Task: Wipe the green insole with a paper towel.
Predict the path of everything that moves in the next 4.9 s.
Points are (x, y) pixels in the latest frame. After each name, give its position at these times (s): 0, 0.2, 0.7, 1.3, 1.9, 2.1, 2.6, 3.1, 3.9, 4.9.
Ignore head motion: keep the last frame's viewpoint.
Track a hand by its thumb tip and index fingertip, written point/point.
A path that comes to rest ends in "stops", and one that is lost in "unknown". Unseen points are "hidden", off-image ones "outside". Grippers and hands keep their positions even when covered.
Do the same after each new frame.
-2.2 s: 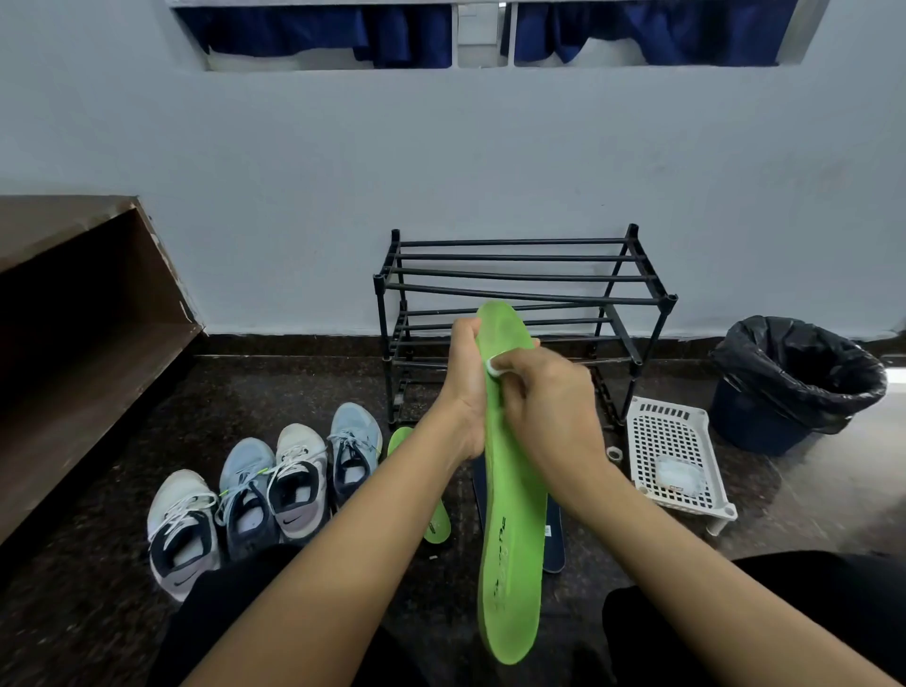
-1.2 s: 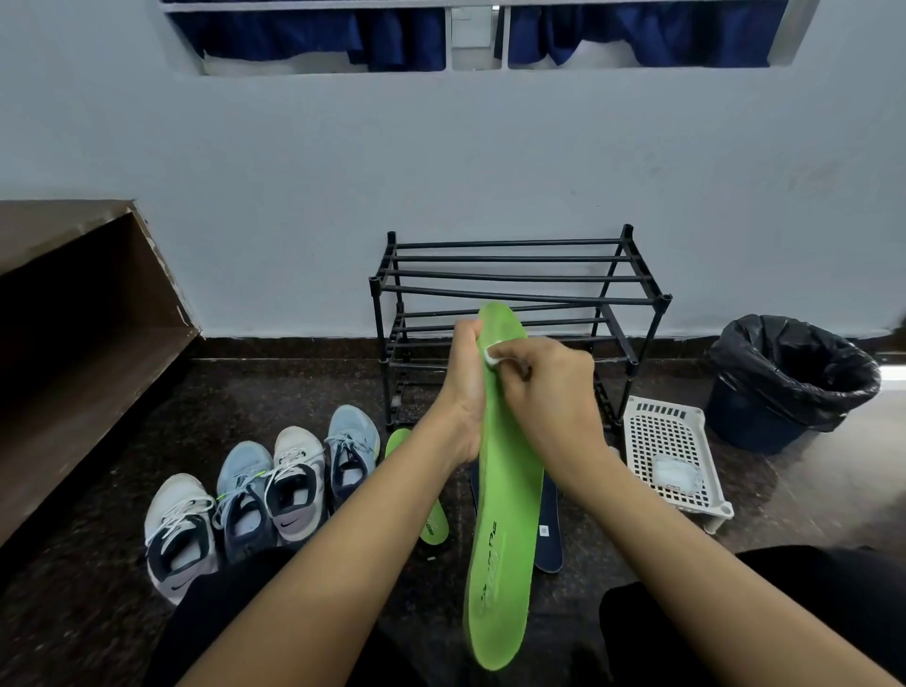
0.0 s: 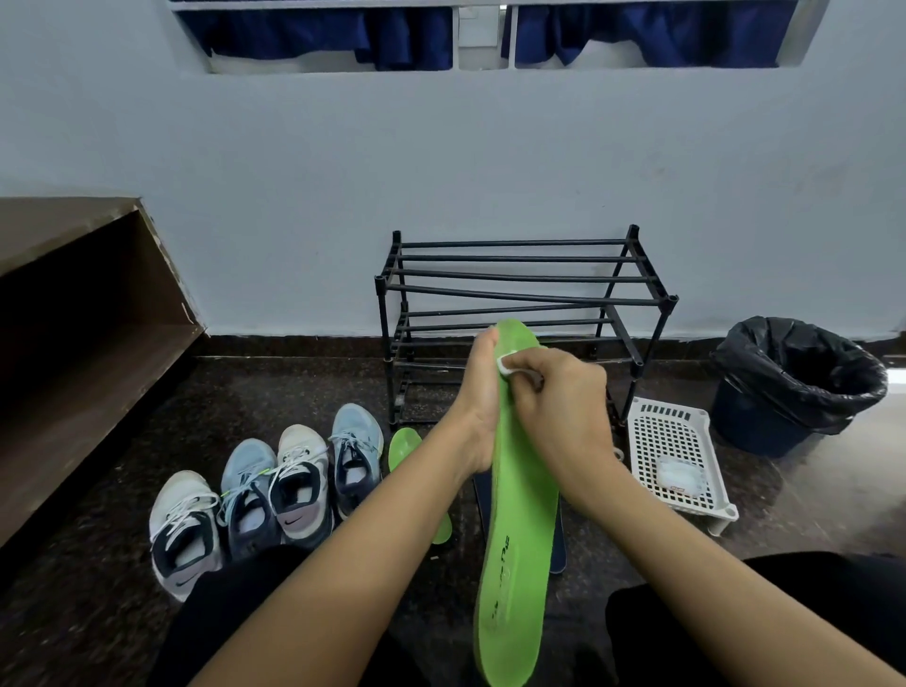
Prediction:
green insole with faded logo: (521, 499) (521, 490) (520, 504) (528, 512) (521, 500) (526, 505) (513, 478) (497, 466) (467, 439) (472, 512)
white paper towel wad: (505, 364) (493, 375) (518, 351) (527, 339) (514, 339) (520, 329) (515, 355) (506, 413) (487, 444) (480, 513)
left hand: (498, 329)/(554, 375) (478, 323)/(539, 362) (515, 334)/(555, 383) (527, 344)/(573, 387) (510, 330)/(558, 375) (518, 333)/(570, 379) (484, 318)/(539, 358) (456, 317)/(519, 347) (403, 324)/(464, 338) (417, 547)/(427, 549)
right hand: (521, 373)/(502, 357) (509, 383)/(490, 367) (531, 352)/(514, 342) (539, 344)/(522, 331) (528, 344)/(513, 331) (536, 339)/(517, 327) (534, 362)/(517, 356) (532, 407)/(509, 394) (488, 455)/(474, 442) (478, 515)/(481, 512)

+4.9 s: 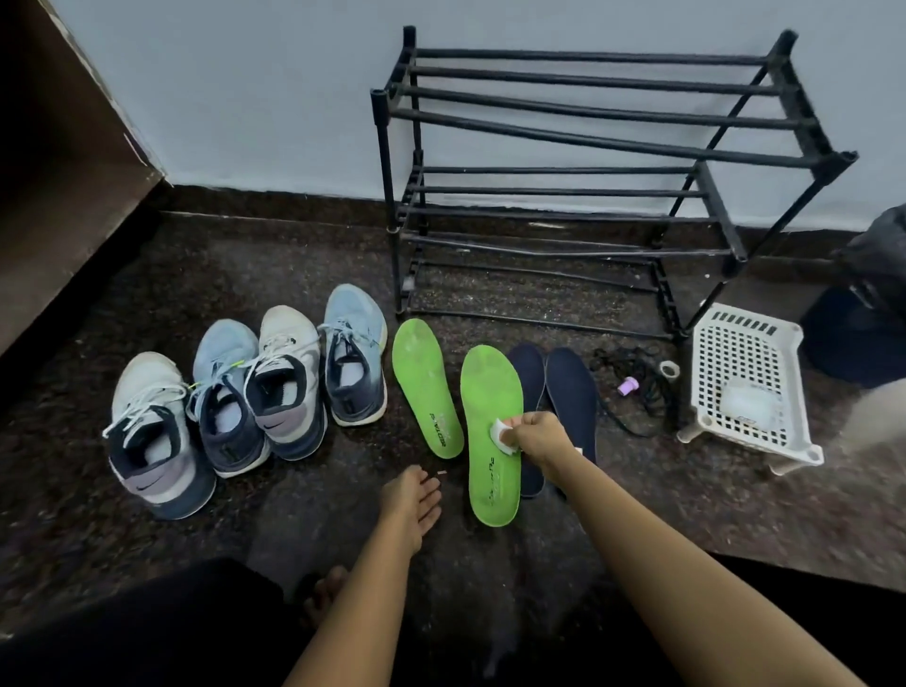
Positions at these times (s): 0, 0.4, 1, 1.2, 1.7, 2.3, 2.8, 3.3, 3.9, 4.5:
green insole with faded logo: (491, 433) (481, 418) (469, 394) (469, 393) (474, 405) stops
green insole with bold logo: (426, 388) (426, 388) (426, 388) (422, 386) (425, 380) (457, 296) (458, 48) outside (428, 66) (415, 68)
white paper towel wad: (503, 436) (490, 416) (477, 393) (481, 392) (504, 384) (567, 312) (763, 118) (753, 60) (443, 364) (429, 378)
left hand: (421, 470)/(434, 472) (417, 454)/(424, 455) (423, 434)/(410, 428) (407, 432)/(415, 432) (400, 415)/(407, 414) (420, 326)/(435, 331) (281, 23)/(422, 36) outside (321, 52)/(520, 130) (374, 55)/(513, 131)
right hand: (499, 438)/(504, 436) (485, 411)/(489, 413) (472, 391)/(475, 388) (475, 387)/(478, 387) (508, 376)/(513, 375) (578, 306)/(568, 308) (826, 52)/(792, 162) (767, 94)/(762, 5) (481, 377)/(433, 350) (441, 385)/(415, 370)

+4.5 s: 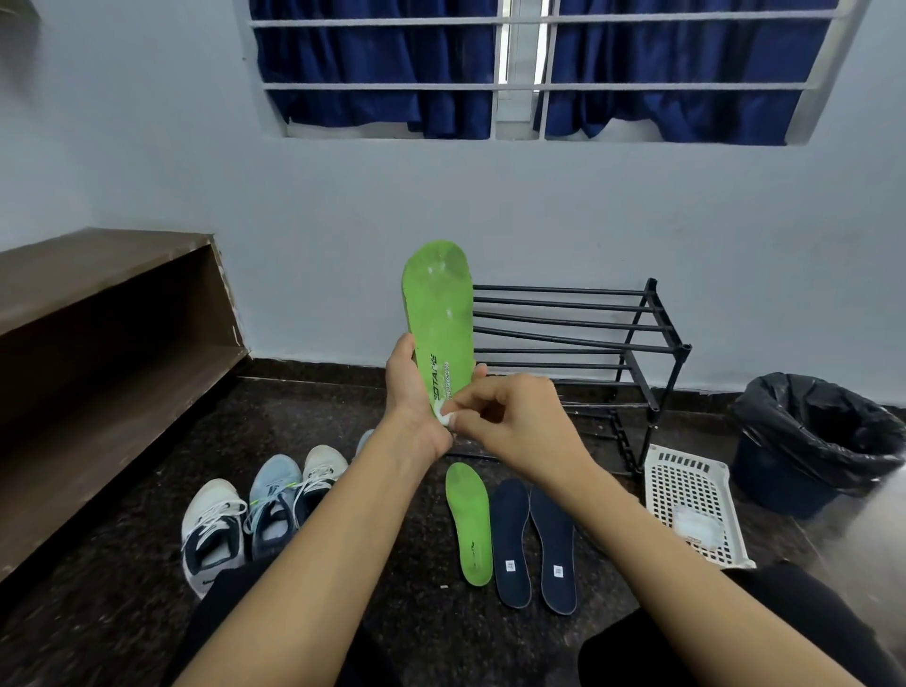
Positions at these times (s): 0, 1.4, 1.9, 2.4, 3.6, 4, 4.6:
green insole with bold logo: (440, 333) (461, 341) (475, 341) (476, 335) stops
white paper towel wad: (443, 414) (452, 419) (462, 415) (459, 402) (460, 396) (465, 384) (465, 392)
left hand: (429, 331)/(468, 351) (448, 336)/(478, 363) (462, 338)/(492, 362) (458, 336)/(493, 361) (458, 339)/(488, 357) (459, 339)/(498, 355) (459, 335)/(490, 352)
right hand: (446, 416)/(440, 411) (455, 419)/(444, 416) (465, 419)/(455, 412) (464, 406)/(451, 396) (473, 402)/(456, 392) (477, 391)/(459, 386) (478, 397)/(459, 390)

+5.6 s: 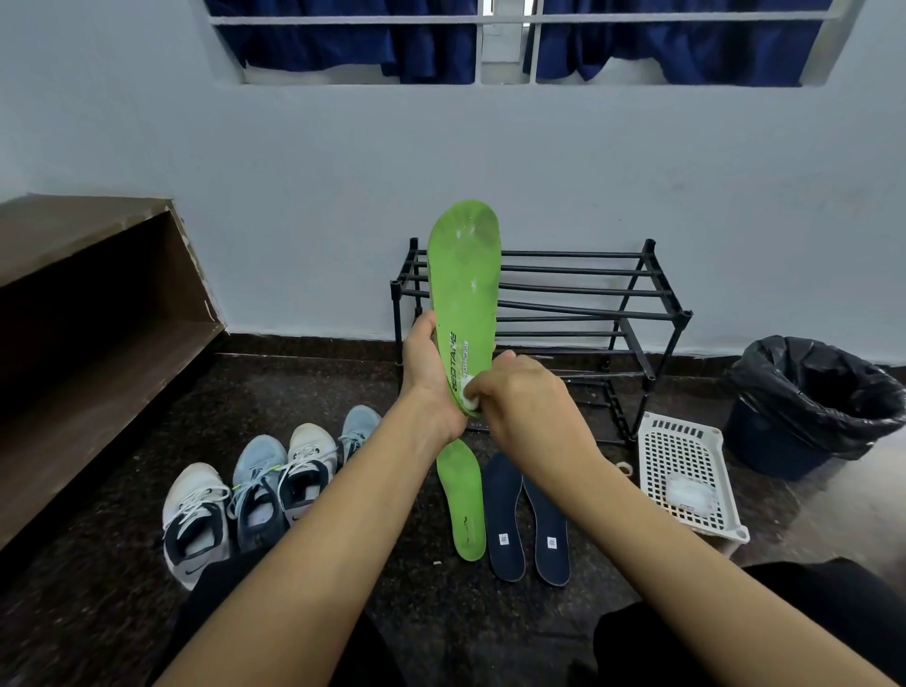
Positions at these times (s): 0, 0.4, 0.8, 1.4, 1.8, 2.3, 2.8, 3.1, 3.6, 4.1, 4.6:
green insole with bold logo: (464, 305) (460, 299) (458, 297) (461, 300) (457, 305) (456, 304) (460, 308) (474, 307) (454, 305) (446, 305) (448, 311)
white paper towel wad: (469, 391) (467, 384) (461, 385) (460, 377) (456, 392) (456, 394) (457, 392) (470, 368) (451, 384) (448, 393) (446, 396)
left hand: (448, 312)/(480, 332) (444, 308)/(477, 333) (440, 306)/(479, 326) (441, 307)/(486, 325) (436, 311)/(478, 328) (438, 314)/(479, 329) (445, 319)/(478, 334) (458, 322)/(499, 333) (436, 307)/(486, 326) stops
right hand: (495, 412)/(474, 411) (494, 412)/(477, 404) (482, 394)/(464, 394) (483, 385)/(460, 381) (474, 387)/(448, 385) (476, 391)/(449, 387) (476, 390)/(447, 385) (486, 368)/(464, 368) (468, 384)/(448, 388) (463, 389)/(441, 388) (458, 396)/(437, 390)

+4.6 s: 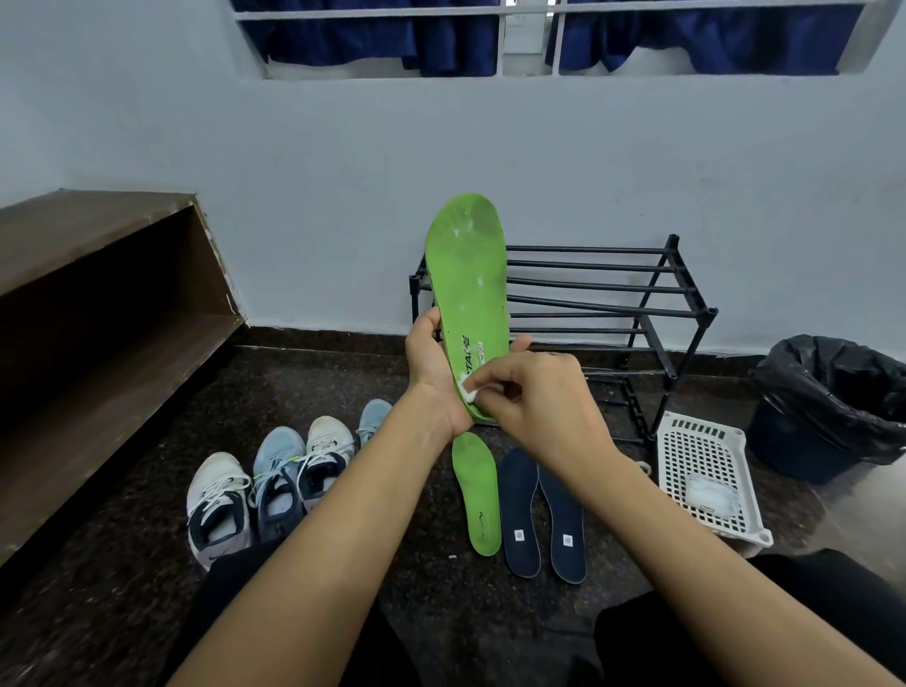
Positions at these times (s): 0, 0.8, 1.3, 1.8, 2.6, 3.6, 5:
left hand: (453, 307)/(506, 316) (444, 302)/(492, 331) (437, 298)/(495, 322) (435, 302)/(494, 324) (430, 294)/(502, 326) (437, 292)/(499, 327) (438, 294)/(495, 326)
right hand: (481, 391)/(460, 385) (474, 383)/(451, 374) (471, 400)/(447, 396) (481, 390)/(455, 388) (499, 388)/(477, 389) (496, 397)/(468, 396) (480, 389)/(455, 385)

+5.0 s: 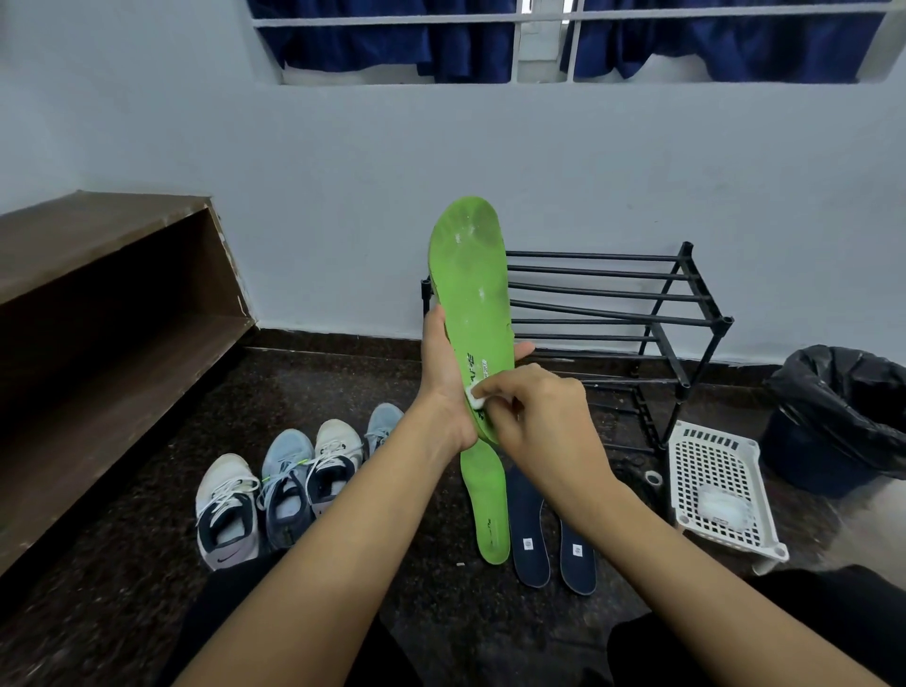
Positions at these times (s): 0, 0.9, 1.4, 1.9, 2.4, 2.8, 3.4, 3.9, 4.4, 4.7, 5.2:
green insole with bold logo: (476, 319) (499, 334) (498, 329) (492, 322) (498, 327) (524, 339) (522, 337) (492, 319) (493, 317) (505, 326) (495, 334)
white paper towel wad: (476, 397) (489, 373) (491, 390) (492, 402) (498, 413) (509, 375) (507, 387) (500, 419) (487, 410) (487, 379) (480, 396)
left hand: (456, 300)/(513, 333) (478, 316)/(523, 355) (478, 312)/(528, 349) (470, 301)/(528, 335) (475, 305)/(533, 337) (500, 322)/(559, 357) (496, 321)/(551, 356) (464, 310)/(529, 336) (465, 308)/(525, 333) (473, 311)/(533, 342) (465, 316)/(530, 345)
right hand: (497, 397)/(473, 392) (508, 379)/(487, 378) (509, 391)/(487, 388) (510, 403)/(487, 399) (513, 413)/(488, 405) (530, 378)/(508, 372) (524, 391)/(501, 383) (514, 416)/(489, 410) (505, 410)/(479, 404) (504, 385)/(483, 374) (497, 399)/(472, 389)

